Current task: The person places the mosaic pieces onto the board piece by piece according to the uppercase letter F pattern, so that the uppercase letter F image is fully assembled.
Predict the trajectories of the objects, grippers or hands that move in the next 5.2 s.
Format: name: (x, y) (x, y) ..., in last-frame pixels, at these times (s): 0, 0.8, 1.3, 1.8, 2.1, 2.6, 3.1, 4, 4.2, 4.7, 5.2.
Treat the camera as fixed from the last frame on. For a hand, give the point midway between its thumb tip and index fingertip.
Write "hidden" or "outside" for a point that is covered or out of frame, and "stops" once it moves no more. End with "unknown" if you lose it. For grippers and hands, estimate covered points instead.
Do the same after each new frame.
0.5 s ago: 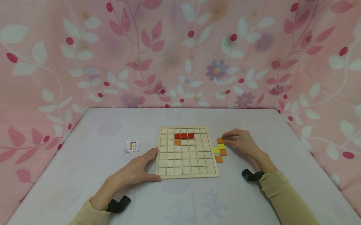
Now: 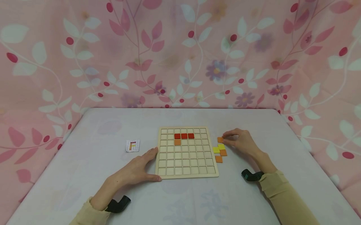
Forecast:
orange square tile: (221, 140) (221, 140) (219, 139) (204, 139) (195, 140) (183, 142) (179, 147) stops
right hand: (222, 140) (222, 141) (220, 139) (205, 139) (196, 140) (184, 143) (180, 147) stops

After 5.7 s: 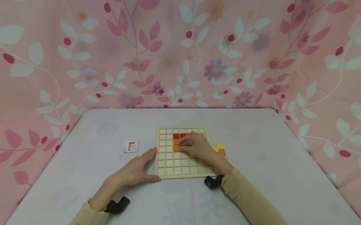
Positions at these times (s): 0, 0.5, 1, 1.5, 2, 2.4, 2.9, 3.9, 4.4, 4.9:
orange square tile: (222, 152) (222, 152) (222, 152) (222, 152) (221, 150) (221, 150) (221, 150) (213, 147) (197, 148) (185, 150)
right hand: (179, 147) (201, 142) (222, 145) (223, 151) (223, 151) (223, 150) (223, 150) (214, 147) (199, 148) (185, 151)

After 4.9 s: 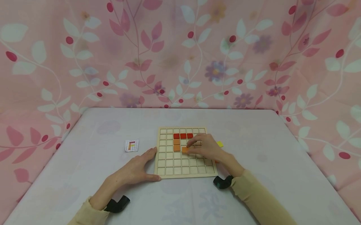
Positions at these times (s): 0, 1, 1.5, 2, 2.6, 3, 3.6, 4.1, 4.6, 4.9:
orange square tile: (185, 150) (177, 154) stops
right hand: (186, 151) (177, 155) (177, 156) (177, 156) (177, 156) (194, 148) (219, 149) (220, 155) (219, 158) (219, 157)

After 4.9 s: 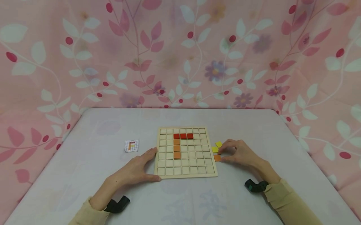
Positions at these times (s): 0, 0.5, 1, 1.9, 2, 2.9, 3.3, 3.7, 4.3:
orange square tile: (218, 158) (217, 157) (217, 153) (192, 154) (190, 155) (178, 160) (178, 161) stops
right hand: (219, 157) (218, 157) (218, 153) (193, 155) (191, 155) (178, 161) stops

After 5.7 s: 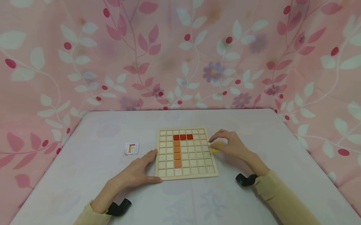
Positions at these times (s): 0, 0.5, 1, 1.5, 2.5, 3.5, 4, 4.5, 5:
yellow square tile: (219, 144) (219, 144) (219, 145) (220, 145) (189, 146) (184, 149) stops
right hand: (209, 145) (221, 142) (220, 145) (221, 144) (190, 145) (184, 149) (184, 149) (184, 149) (198, 140)

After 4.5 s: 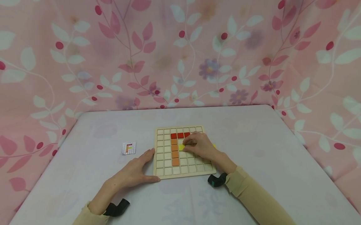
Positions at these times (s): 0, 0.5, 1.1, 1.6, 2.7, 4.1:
yellow square tile: (214, 146) (214, 146) (214, 146) (213, 147) (195, 146) (189, 147)
right hand: (182, 147) (195, 139) (215, 144) (214, 147) (196, 147) (189, 147)

